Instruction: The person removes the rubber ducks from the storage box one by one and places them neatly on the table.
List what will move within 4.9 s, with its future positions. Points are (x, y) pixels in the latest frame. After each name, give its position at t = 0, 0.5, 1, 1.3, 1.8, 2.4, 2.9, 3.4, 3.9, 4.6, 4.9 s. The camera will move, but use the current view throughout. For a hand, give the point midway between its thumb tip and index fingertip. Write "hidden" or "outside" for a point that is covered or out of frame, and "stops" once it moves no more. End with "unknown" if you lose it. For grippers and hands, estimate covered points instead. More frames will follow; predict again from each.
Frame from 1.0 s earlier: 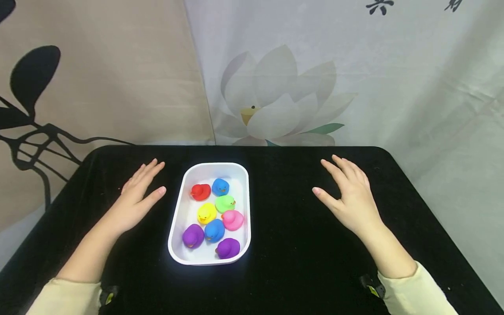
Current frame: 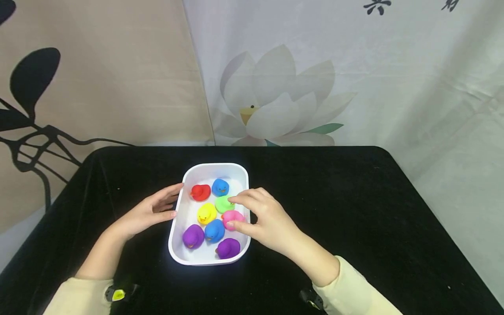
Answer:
blue rubber duck: (214, 231) (214, 231) (213, 230) (214, 230) (214, 231) (213, 230) (211, 230) (215, 222) (227, 208) (261, 184) (267, 184)
right hand: (224, 213) (203, 229) (204, 233) (204, 233) (204, 232) (204, 232) (203, 230) (208, 223) (222, 208) (258, 183) (264, 181)

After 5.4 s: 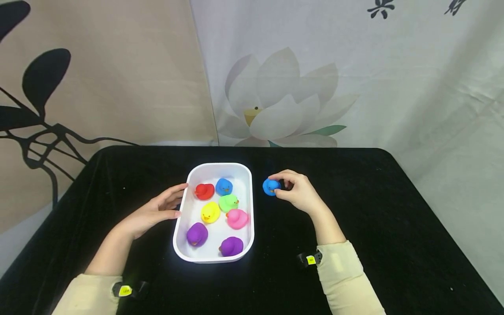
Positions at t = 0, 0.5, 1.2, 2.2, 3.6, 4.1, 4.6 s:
right hand: (268, 185) (265, 189) (265, 190) (240, 190) (188, 235) (188, 237) (189, 233)

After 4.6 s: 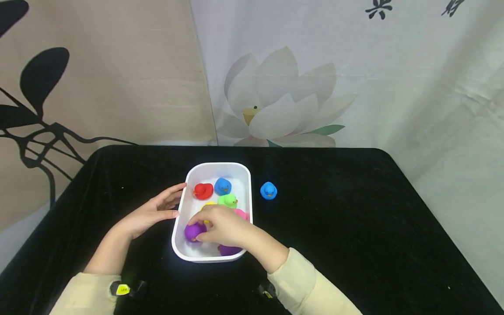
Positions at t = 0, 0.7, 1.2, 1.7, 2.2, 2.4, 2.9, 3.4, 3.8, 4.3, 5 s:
purple rubber duck: (194, 231) (206, 217) (228, 200) (249, 190) (268, 184) (276, 185) (288, 188) (288, 187) (287, 190) stops
right hand: (187, 233) (201, 218) (225, 201) (247, 190) (266, 183) (273, 184) (285, 186) (285, 186) (283, 187) (283, 189) (273, 186)

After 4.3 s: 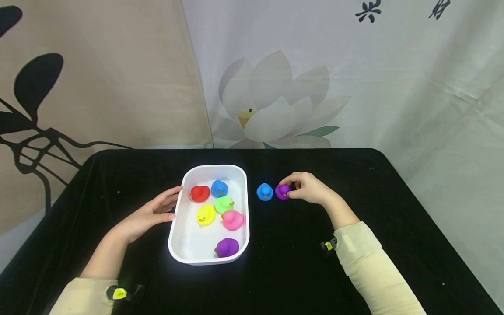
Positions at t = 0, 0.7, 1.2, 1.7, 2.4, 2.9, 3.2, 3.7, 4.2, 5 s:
purple rubber duck: (227, 249) (227, 249) (227, 249) (227, 249) (224, 249) (224, 248) (225, 246) (224, 244) (221, 237) (241, 212)
right hand: (279, 190) (269, 187) (238, 209) (219, 232) (215, 247) (215, 247) (215, 245) (214, 245) (214, 238) (236, 213)

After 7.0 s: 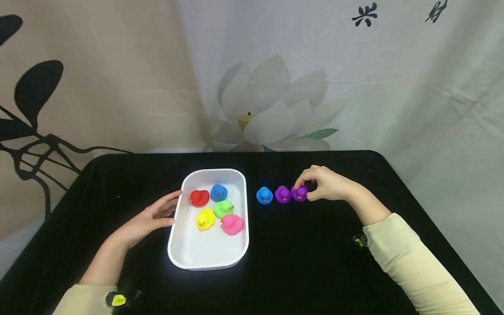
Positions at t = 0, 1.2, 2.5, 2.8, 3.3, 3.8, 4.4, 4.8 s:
right hand: (297, 193) (296, 195) (263, 193) (242, 203) (215, 212) (200, 217) (196, 219) (196, 220)

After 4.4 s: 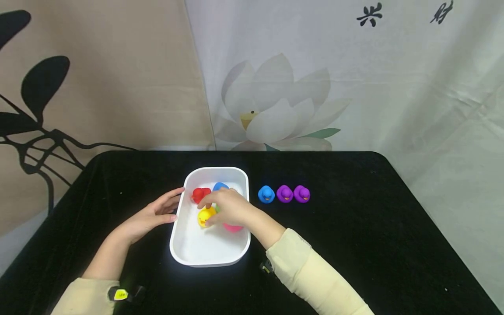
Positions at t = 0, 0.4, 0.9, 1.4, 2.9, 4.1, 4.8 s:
yellow rubber duck: (206, 216) (206, 216) (206, 216) (205, 212) (231, 196) (286, 187) (308, 185)
right hand: (197, 217) (198, 218) (198, 217) (196, 213) (227, 196) (284, 187) (306, 184)

